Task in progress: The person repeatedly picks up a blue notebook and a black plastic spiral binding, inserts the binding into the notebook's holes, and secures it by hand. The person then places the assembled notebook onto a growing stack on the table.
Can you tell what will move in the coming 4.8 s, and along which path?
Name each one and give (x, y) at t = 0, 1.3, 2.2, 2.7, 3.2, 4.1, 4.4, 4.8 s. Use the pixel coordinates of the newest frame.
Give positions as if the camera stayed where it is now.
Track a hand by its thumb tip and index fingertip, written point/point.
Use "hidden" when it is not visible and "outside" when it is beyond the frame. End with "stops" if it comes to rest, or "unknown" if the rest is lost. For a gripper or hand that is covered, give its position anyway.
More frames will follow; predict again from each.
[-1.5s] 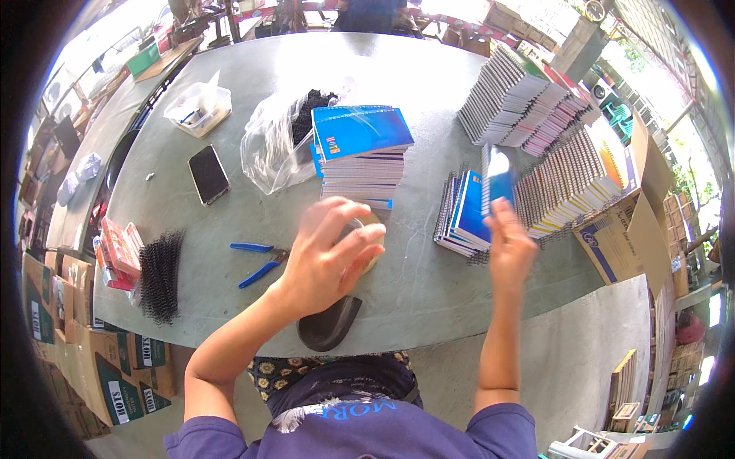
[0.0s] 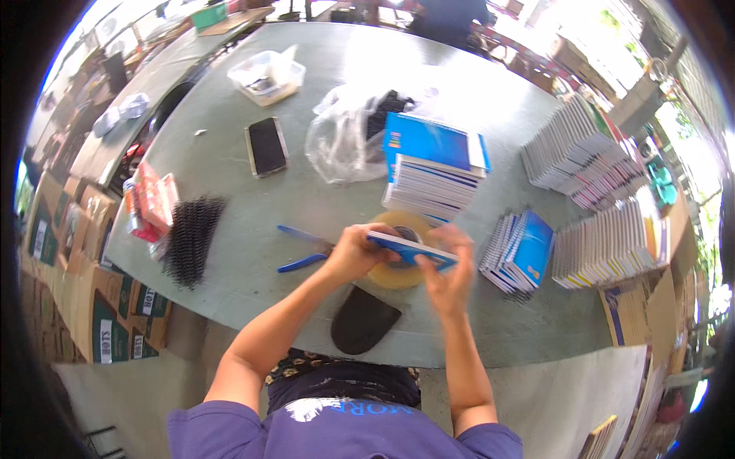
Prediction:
blue notebook: (412, 250) (382, 243) (396, 245) (399, 245) (406, 249) (414, 258) (412, 252) (411, 251)
black spiral binding coil: hidden hidden hidden (339, 229) (362, 226) (385, 242) (393, 235) (399, 240)
black rounded rubber pad: (363, 320) (363, 320) (363, 320) (363, 320) (365, 278) (395, 279) (400, 275) (402, 299)
left hand: (396, 258)/(401, 244) (360, 246)/(358, 234) (368, 239)/(364, 221) (372, 269)/(365, 254) (351, 269)/(360, 250) (381, 275)/(397, 256) (387, 261)/(403, 242) (399, 291)/(412, 272)
right hand: (429, 248)/(445, 230) (388, 233)/(387, 224) (381, 234)/(384, 222) (386, 236)/(387, 225) (423, 253)/(424, 242) (414, 265)/(415, 250) stops

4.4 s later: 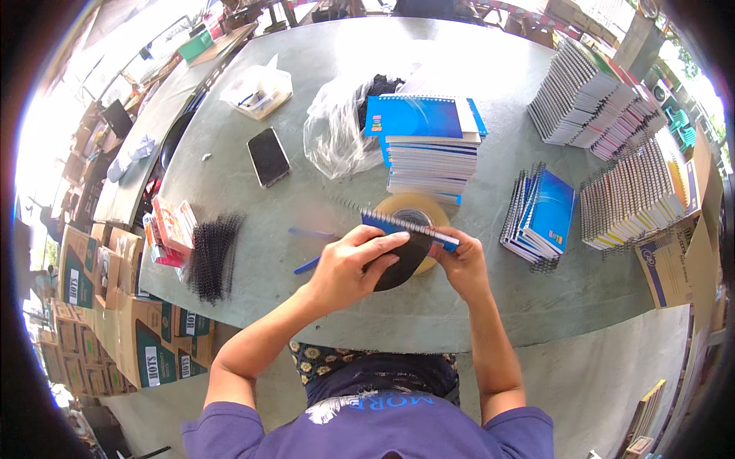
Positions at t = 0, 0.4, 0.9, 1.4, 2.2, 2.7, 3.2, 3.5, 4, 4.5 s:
blue notebook: (413, 234) (412, 234) (423, 241) (410, 238) (539, 222) (552, 206) (558, 212) stops
blue notebook: (413, 117) (413, 117) (413, 117) (413, 117) (413, 117) (413, 117) (426, 113) (444, 179) (404, 229) (402, 243)
black spiral binding coil: (390, 220) (402, 224) (420, 234) (405, 229) (545, 207) (531, 194) (536, 203) (536, 203) (536, 203) hidden
black rounded rubber pad: (397, 260) (409, 285) (387, 306) stops
left hand: (386, 248)/(397, 226) (407, 276)/(417, 255) (412, 243)/(416, 221) (449, 257)/(454, 243) (523, 222)/(528, 167) (546, 256)/(566, 227) (399, 145)/(405, 124) (418, 214)/(419, 203) (391, 240)/(386, 214) (395, 257)/(395, 235)
right hand: (426, 250)/(422, 234) (429, 246)/(424, 230) (436, 245)/(431, 233) (441, 250)/(438, 239) (570, 240)/(572, 219) (567, 236)/(574, 220) (551, 225)/(560, 204) (455, 217)/(449, 196) (421, 237)/(430, 219) (387, 239)/(388, 225)

